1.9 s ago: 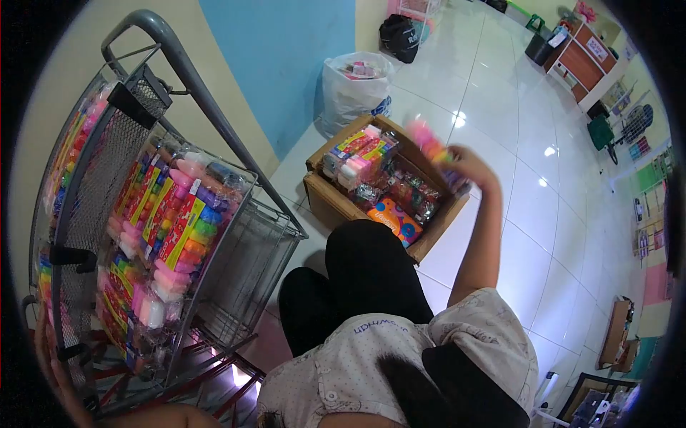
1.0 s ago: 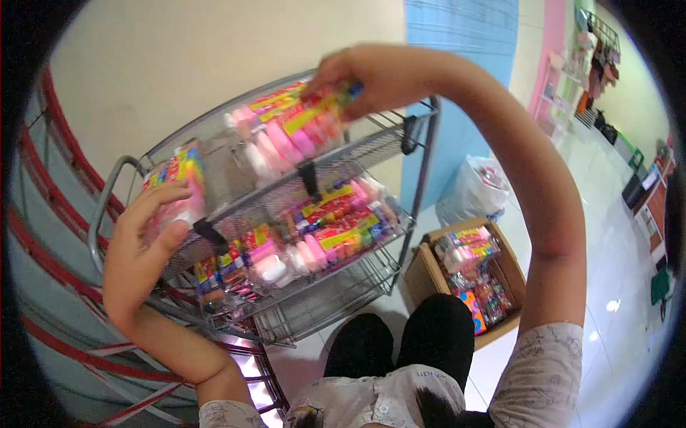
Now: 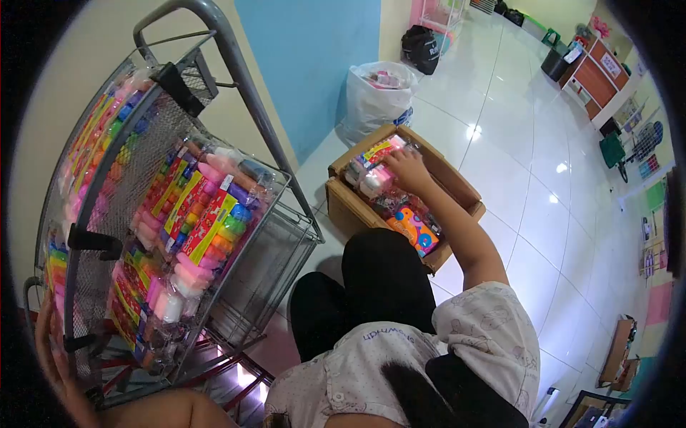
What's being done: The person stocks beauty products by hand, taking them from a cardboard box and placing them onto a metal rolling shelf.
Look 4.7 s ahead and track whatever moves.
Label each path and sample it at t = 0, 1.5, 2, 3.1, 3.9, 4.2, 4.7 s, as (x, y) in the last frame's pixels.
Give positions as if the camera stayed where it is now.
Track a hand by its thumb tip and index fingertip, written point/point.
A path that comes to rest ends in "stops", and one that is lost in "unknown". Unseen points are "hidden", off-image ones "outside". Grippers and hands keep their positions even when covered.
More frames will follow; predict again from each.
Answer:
rainbow pack with red and yellow label: (386, 169) (120, 169) stops
rainbow pack with red and yellow label: (373, 154) (373, 154) (379, 169) (42, 237) (63, 279) (62, 260) (62, 260)
pair of rainbow packs: hidden hidden hidden (338, 276) (338, 276) (338, 276) (379, 174)
left hand: (57, 341)/(45, 303) (55, 344)/(60, 322) (53, 336)/(47, 301) unknown
right hand: (394, 182)/(389, 160) (103, 119)/(98, 113) (385, 164)/(368, 150) unknown

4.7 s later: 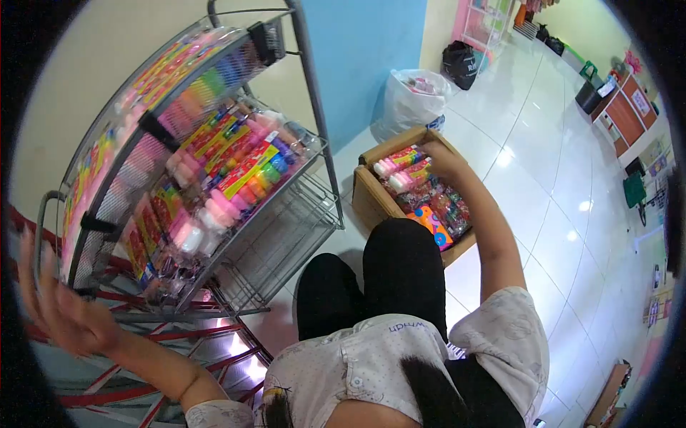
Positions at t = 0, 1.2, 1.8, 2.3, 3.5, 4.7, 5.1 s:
pair of rainbow packs: (405, 169) (429, 212) (546, 103) (539, 74) (174, 58) (190, 46) (190, 46)
left hand: (65, 288)/(50, 239) (361, 229)/(368, 222) (276, 241)/(287, 228) (180, 245)/(175, 228) (193, 248)/(181, 233) (254, 268)/(253, 265) (311, 245)/(318, 236)
right hand: (425, 165)/(417, 143) (444, 229)/(433, 189) (544, 99)/(544, 86) (566, 29)/(551, 8) (124, 92)/(175, 49) (475, 143)/(474, 139) (419, 200)/(429, 184)

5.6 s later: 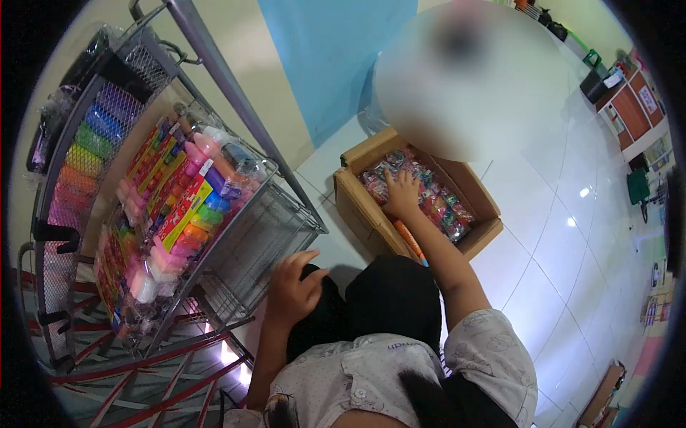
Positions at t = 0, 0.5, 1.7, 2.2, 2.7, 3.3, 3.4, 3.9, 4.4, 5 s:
clear bag of colorful hair ties: (390, 177) (365, 212) (212, 270) hidden hidden hidden hidden (201, 276) hidden hidden
bunch of clear hair tie packs: hidden hidden hidden (401, 188) (401, 188) (404, 185) (400, 192) (398, 196) (399, 196) (266, 273)
left hand: (318, 281)/(325, 272) (320, 291)/(323, 276) (212, 286)/(189, 274) (204, 285)/(190, 256) (207, 272)/(188, 259) (217, 278)/(200, 266) (222, 279)/(210, 264) (213, 298)/(211, 282) (222, 296)/(225, 282) (240, 283)/(233, 260)
right hand: (385, 207)/(389, 169) (384, 243)/(367, 196) (226, 271)/(213, 258) (408, 192)/(409, 158) (418, 193)/(402, 168) (425, 189)/(411, 162) (419, 193)/(402, 163) (409, 205)/(399, 165) (411, 206)/(406, 170) (283, 287)/(259, 265)

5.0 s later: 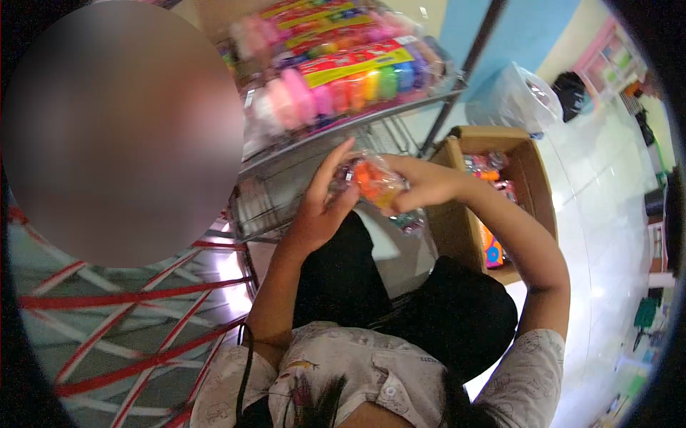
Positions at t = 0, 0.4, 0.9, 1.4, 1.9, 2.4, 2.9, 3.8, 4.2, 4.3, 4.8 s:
bunch of clear hair tie packs: (383, 187) (296, 179) (314, 181) (280, 194) (275, 181) (266, 186) stops
clear bag of colorful hair ties: hidden hidden hidden hidden hidden (509, 227) (514, 232) (516, 228) (442, 193) (396, 189) (334, 162)
left hand: (348, 183)/(350, 154) (255, 192)/(243, 178) (273, 199)/(263, 174) (273, 195)/(259, 172) (292, 203)/(272, 161) (287, 206)/(282, 162) (285, 193)/(283, 165) (284, 196)/(283, 166) (373, 232)/(379, 191) (377, 224)/(371, 176) (326, 179)/(317, 155)
right hand: (391, 211)/(366, 178) (310, 185)/(292, 172) (341, 185)/(331, 170) (298, 199)/(301, 185) (366, 180)/(362, 171) (505, 210)/(511, 203) (510, 224)/(523, 221) (510, 217)/(528, 207) (451, 220)/(433, 161) (410, 219)/(380, 157) (351, 176)/(332, 146)

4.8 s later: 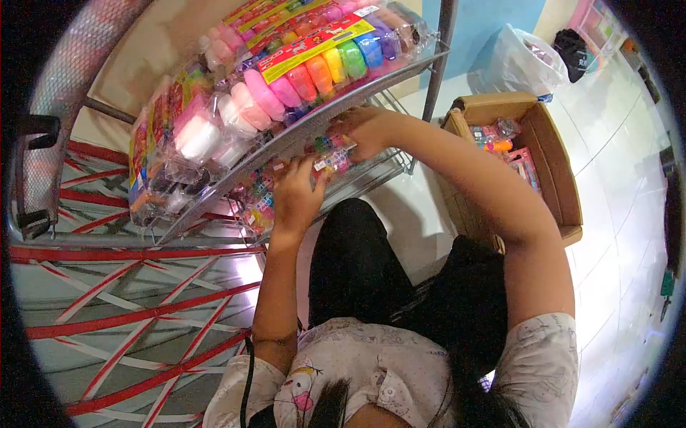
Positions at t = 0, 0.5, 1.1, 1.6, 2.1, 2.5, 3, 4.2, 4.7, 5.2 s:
clear bag of colorful hair ties: (330, 153) (322, 146) (294, 141) (295, 141) (316, 126) (316, 126) (316, 126) hidden hidden hidden
clear bag of colorful hair ties: (499, 171) (499, 171) (499, 171) (499, 171) (499, 171) (492, 169) (491, 166) (349, 176) (330, 166) (340, 164)
left hand: (325, 172)/(312, 149) (287, 204)/(267, 171) (283, 212)/(270, 175) (276, 215)/(272, 177) (287, 199)/(274, 172) (289, 194)/(279, 168) (290, 195)/(280, 167) (288, 197)/(274, 171) (298, 185)/(292, 161) (296, 150)/(295, 140)
right hand: (352, 165)/(328, 137) (347, 155)/(321, 122) (316, 124)/(316, 111) (308, 131)/(305, 108) (374, 155)/(390, 150) (498, 189)/(493, 151) (494, 186)/(490, 149) (387, 191)/(354, 153) (357, 161)/(334, 135) (368, 159)/(346, 135)

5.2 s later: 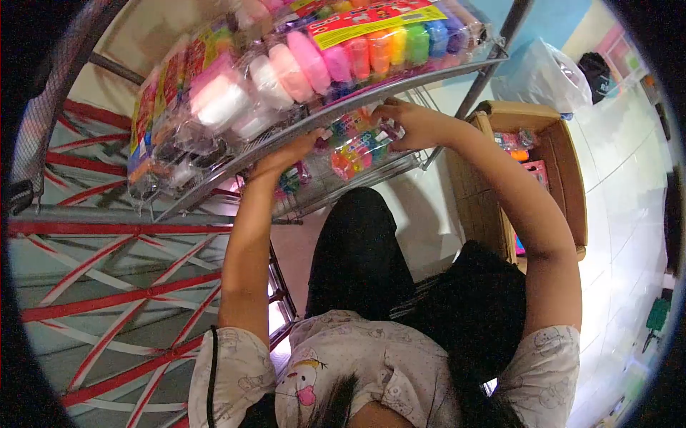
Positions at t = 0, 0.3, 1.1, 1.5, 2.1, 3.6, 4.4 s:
clear bag of colorful hair ties: (362, 150) (352, 151) (330, 146) (328, 142) (336, 147) stops
clear hair tie packets: (514, 140) (514, 140) (514, 140) (514, 140) (511, 141) (499, 153) (432, 172)
left hand: (315, 130)/(315, 119) (304, 162)/(291, 132) (314, 178)/(299, 134) (305, 187)/(293, 141) (320, 168)/(310, 137) stops
right hand: (393, 149)/(374, 121) (356, 151)/(370, 101) (348, 165)/(348, 108) (353, 161)/(354, 107) (530, 150)/(534, 135) (501, 173)/(508, 135) (458, 150)/(450, 111)

